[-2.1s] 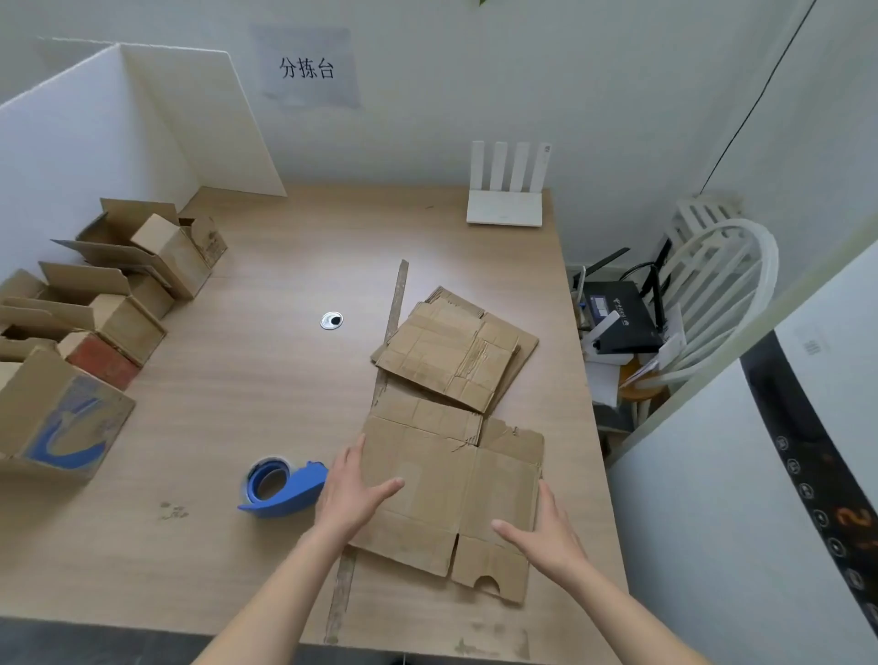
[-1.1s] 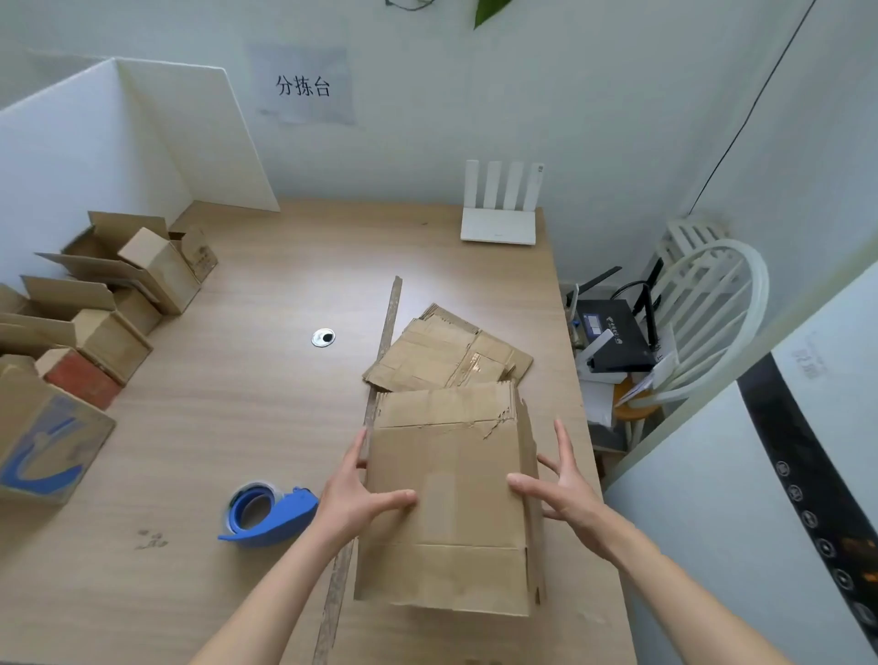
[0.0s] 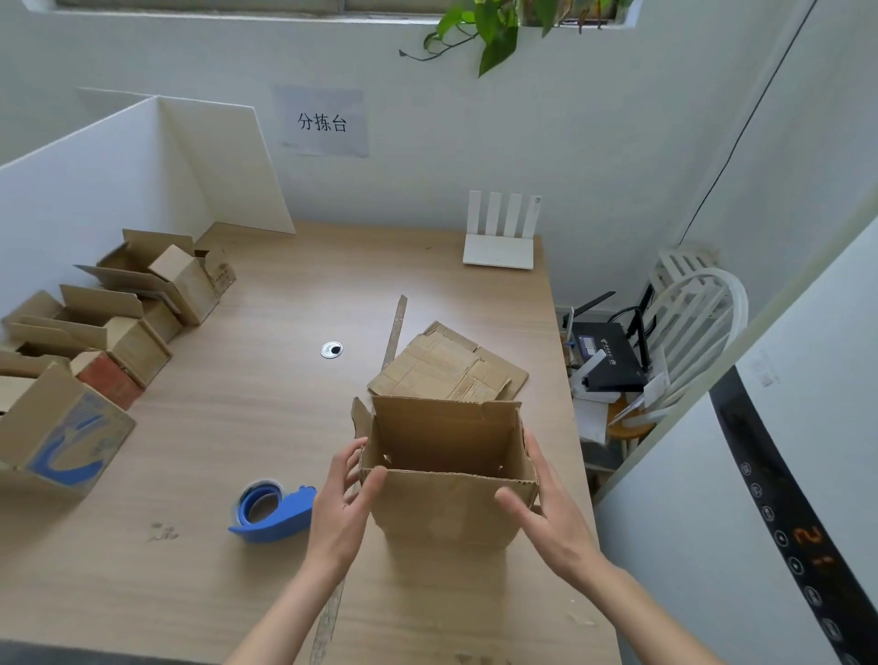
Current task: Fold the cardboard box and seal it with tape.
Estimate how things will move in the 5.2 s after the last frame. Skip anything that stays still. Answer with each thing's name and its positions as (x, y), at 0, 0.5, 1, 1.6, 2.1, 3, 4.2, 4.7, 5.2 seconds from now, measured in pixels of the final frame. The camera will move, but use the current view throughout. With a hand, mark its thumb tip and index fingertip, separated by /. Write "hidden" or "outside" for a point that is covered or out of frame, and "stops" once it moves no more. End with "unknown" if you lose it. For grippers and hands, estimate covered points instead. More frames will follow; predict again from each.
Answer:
brown cardboard box: (446, 469) (445, 467) (438, 465) (434, 470) (435, 468) (425, 505) (399, 511) (406, 511) (412, 510)
blue tape dispenser: (273, 511) (273, 511) (273, 511) (273, 511) (273, 511) (273, 511) (278, 507) (360, 451) (402, 469)
left hand: (389, 465)/(372, 441) (389, 467)/(398, 461) (398, 472)/(382, 428) (410, 469)/(394, 424) (418, 504)/(402, 425) (411, 536)/(407, 455) (293, 524)/(297, 480) (380, 466)/(385, 437) (428, 474)/(428, 449)
right hand: (494, 488)/(523, 426) (488, 469)/(495, 437) (477, 475)/(532, 388) (482, 464)/(488, 423) (455, 475)/(487, 417) (451, 500)/(466, 450) (442, 499)/(461, 455) (439, 502)/(461, 454) (445, 460)/(437, 461)

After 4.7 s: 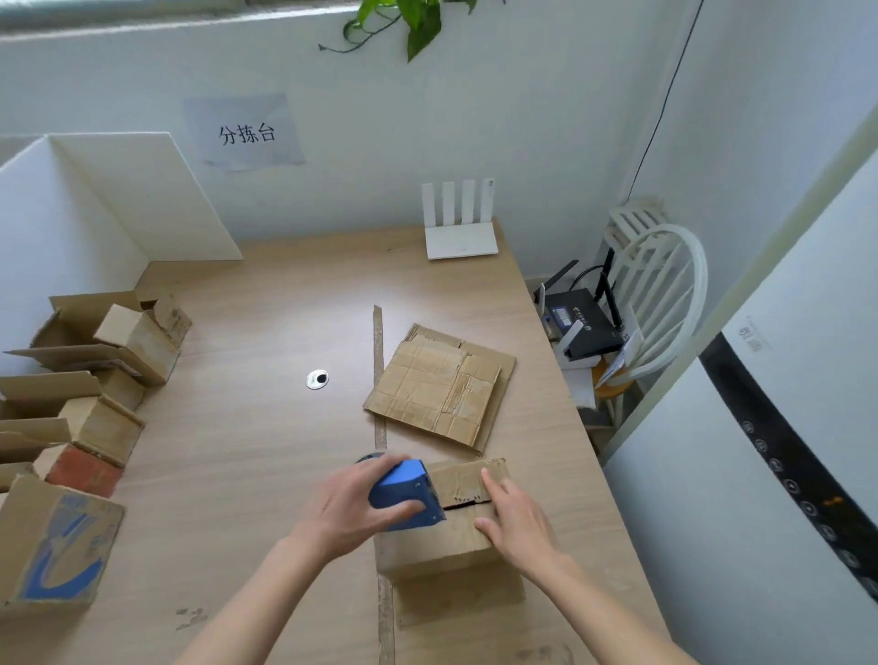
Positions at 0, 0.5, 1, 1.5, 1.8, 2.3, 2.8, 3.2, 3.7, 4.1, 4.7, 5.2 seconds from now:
brown cardboard box: (447, 532) (456, 533) (456, 533) (456, 533) (456, 533) (456, 533) (456, 533) (456, 533) (449, 525) (432, 528) stops
blue tape dispenser: (398, 494) (450, 499) (450, 497) (437, 498) (440, 495) (443, 497) (441, 498) (440, 498) (398, 510) (300, 546) (287, 554) (276, 556)
left hand: (422, 504)/(417, 471) (470, 500)/(460, 471) (475, 496)/(465, 461) (470, 491)/(443, 465) (482, 489)/(448, 465) (478, 488)/(449, 465) (477, 488)/(448, 466) (476, 489)/(448, 466) (431, 497)/(389, 492) (335, 527)/(318, 515) (319, 540)/(320, 517) (324, 526)/(300, 531)
right hand: (477, 516)/(486, 463) (477, 476)/(467, 477) (484, 485)/(483, 493) (524, 479)/(521, 487) (527, 485)/(526, 494) (508, 500)/(540, 495) (505, 477)/(505, 482) (505, 466)/(515, 467) (488, 477)/(503, 450) (481, 477)/(495, 451) (474, 477)/(488, 450) (482, 478)/(499, 455)

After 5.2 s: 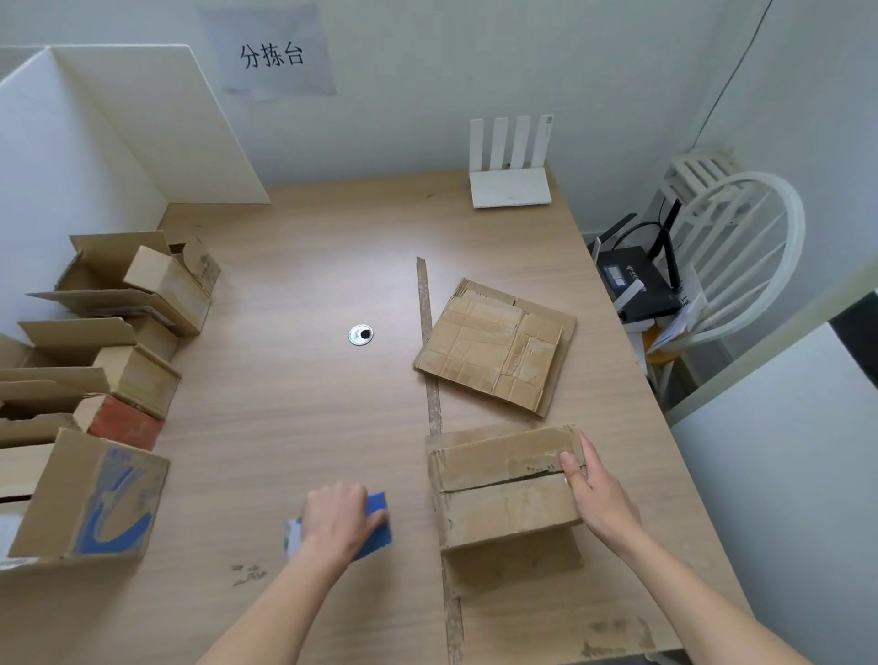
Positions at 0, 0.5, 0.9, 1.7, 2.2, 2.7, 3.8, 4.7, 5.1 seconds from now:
brown cardboard box: (506, 502) (499, 500) (500, 499) (498, 531) (499, 479) (497, 478) (503, 491) (503, 491) (501, 479)
blue tape dispenser: (343, 527) (353, 498) (350, 505) (350, 505) (350, 505) (353, 501) (416, 499) (407, 538) (420, 538)
left hand: (389, 495)/(363, 500) (388, 510)/(367, 475) (431, 463)/(421, 450) (467, 497)/(466, 452) (495, 518)/(481, 461) (394, 506)/(364, 465) (461, 492)/(459, 443) (449, 523)/(429, 494) (459, 523)/(435, 498)
right hand: (565, 450)/(577, 424) (556, 454)/(571, 428) (554, 455)/(556, 448) (540, 553)/(547, 487) (507, 533)/(516, 477) (508, 530)/(515, 477) (480, 459)/(475, 457) (575, 537)/(577, 541) (554, 535)/(576, 513)

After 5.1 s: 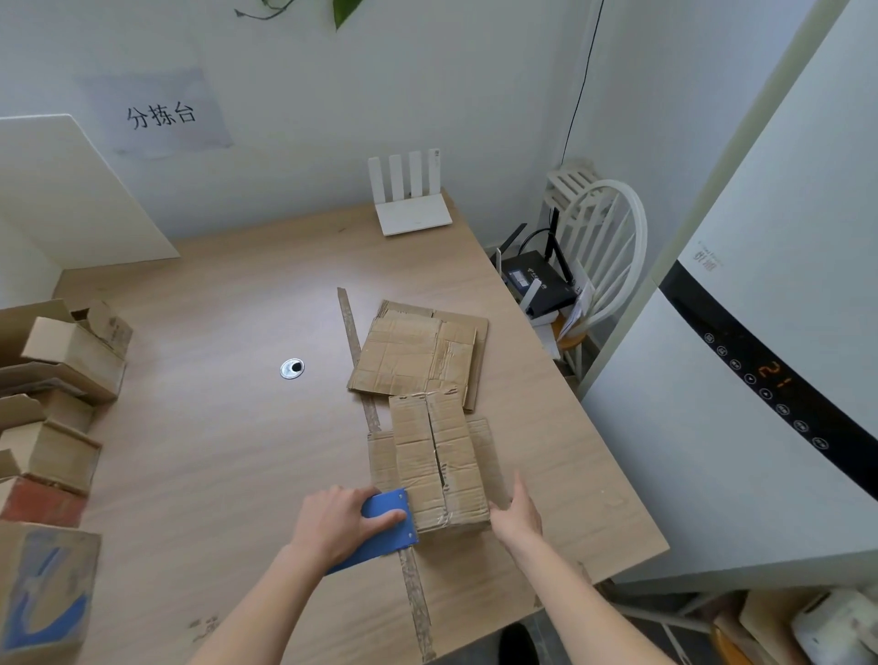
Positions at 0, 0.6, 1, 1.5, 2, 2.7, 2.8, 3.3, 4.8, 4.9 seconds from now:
brown cardboard box: (436, 466) (431, 465) (440, 454) (439, 456) (435, 457) (438, 457) (439, 455) (440, 453) (479, 518) (468, 508)
blue tape dispenser: (368, 529) (325, 544) (354, 519) (340, 517) (307, 524) (311, 539) stops
left hand: (401, 509)/(380, 496) (365, 521)/(350, 506) (406, 494)/(369, 506) (380, 499)/(362, 500) (320, 537)/(315, 488) (415, 476)/(403, 474) (422, 480)/(392, 460) (442, 513)/(439, 467) (459, 541)/(445, 460) (455, 528)/(418, 454)
right hand: (490, 505)/(507, 483) (428, 487)/(487, 446) (431, 483)/(493, 447) (429, 484)/(492, 448) (429, 484)/(489, 445) (463, 477)/(486, 445) (468, 475)/(490, 439) (461, 509)/(454, 464) (526, 497)/(510, 439) (522, 491)/(523, 442)

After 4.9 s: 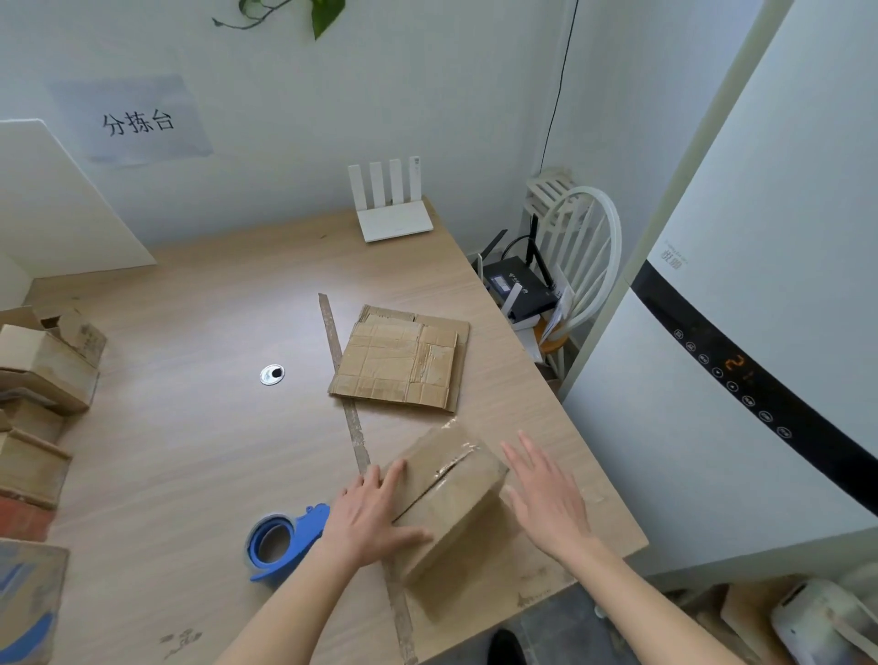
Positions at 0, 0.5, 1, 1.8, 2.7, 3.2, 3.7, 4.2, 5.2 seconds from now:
brown cardboard box: (446, 507) (385, 471) (380, 469) (384, 470) stops
blue tape dispenser: (287, 544) (287, 544) (253, 563) (208, 533) (276, 551) (298, 546) (297, 548) (284, 555) (294, 541)
left hand: (432, 527)/(396, 455) (392, 501)/(369, 454) (314, 551)/(285, 518) (257, 533)/(251, 483) (327, 523)/(316, 503) (340, 525)/(323, 511) (333, 526)/(321, 505) (328, 532)/(317, 509) (336, 515)/(341, 519)
right hand: (499, 489)/(499, 440) (413, 512)/(407, 460) (410, 493)/(406, 453) (293, 500)/(278, 482) (454, 491)/(455, 500) (443, 501)/(449, 494) (356, 500)/(419, 445) stops

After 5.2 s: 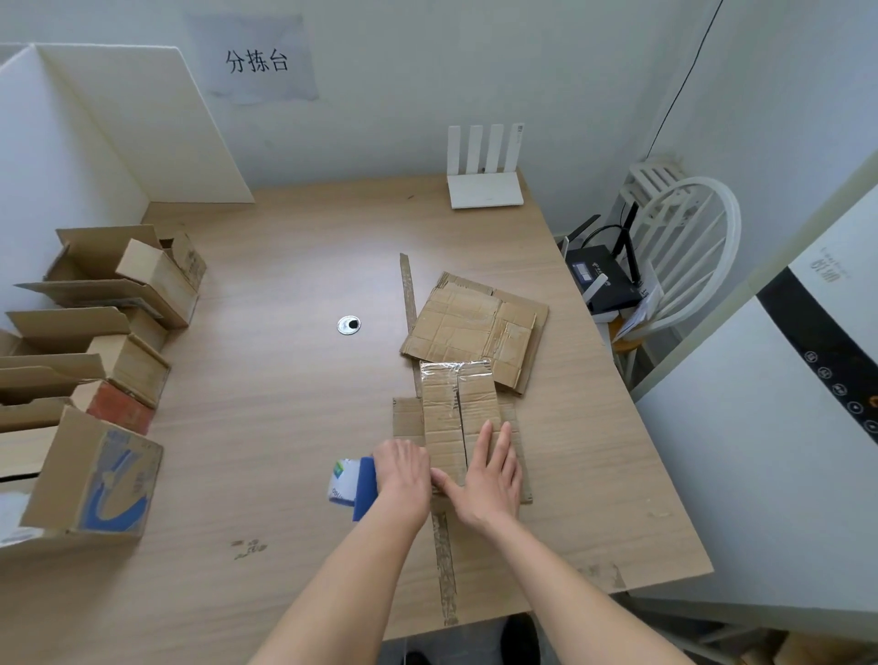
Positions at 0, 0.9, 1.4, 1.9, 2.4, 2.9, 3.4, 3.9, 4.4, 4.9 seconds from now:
brown cardboard box: (461, 432) (461, 442) (463, 437) (466, 440) (466, 433) (407, 280) (101, 267) outside (194, 234) (226, 231)
blue tape dispenser: (368, 485) (334, 511) (334, 511) (334, 511) (334, 511) (334, 511) hidden hidden hidden hidden
left hand: (405, 470)/(409, 476) (429, 492)/(420, 458) (464, 496)/(465, 463) (469, 498)/(462, 458) (447, 478)/(421, 418) (332, 323)/(341, 332) (68, 375)/outside outside (45, 249)/(15, 226) (184, 239)/(180, 221)
right hand: (431, 464)/(496, 423) (438, 452)/(491, 424) (487, 499)/(477, 460) (497, 499)/(487, 459) (484, 471)/(490, 416) (479, 239)/(457, 300) (270, 332)/(223, 122) (38, 369)/(47, 212) (240, 272)/(231, 211) (267, 268)/(253, 229)

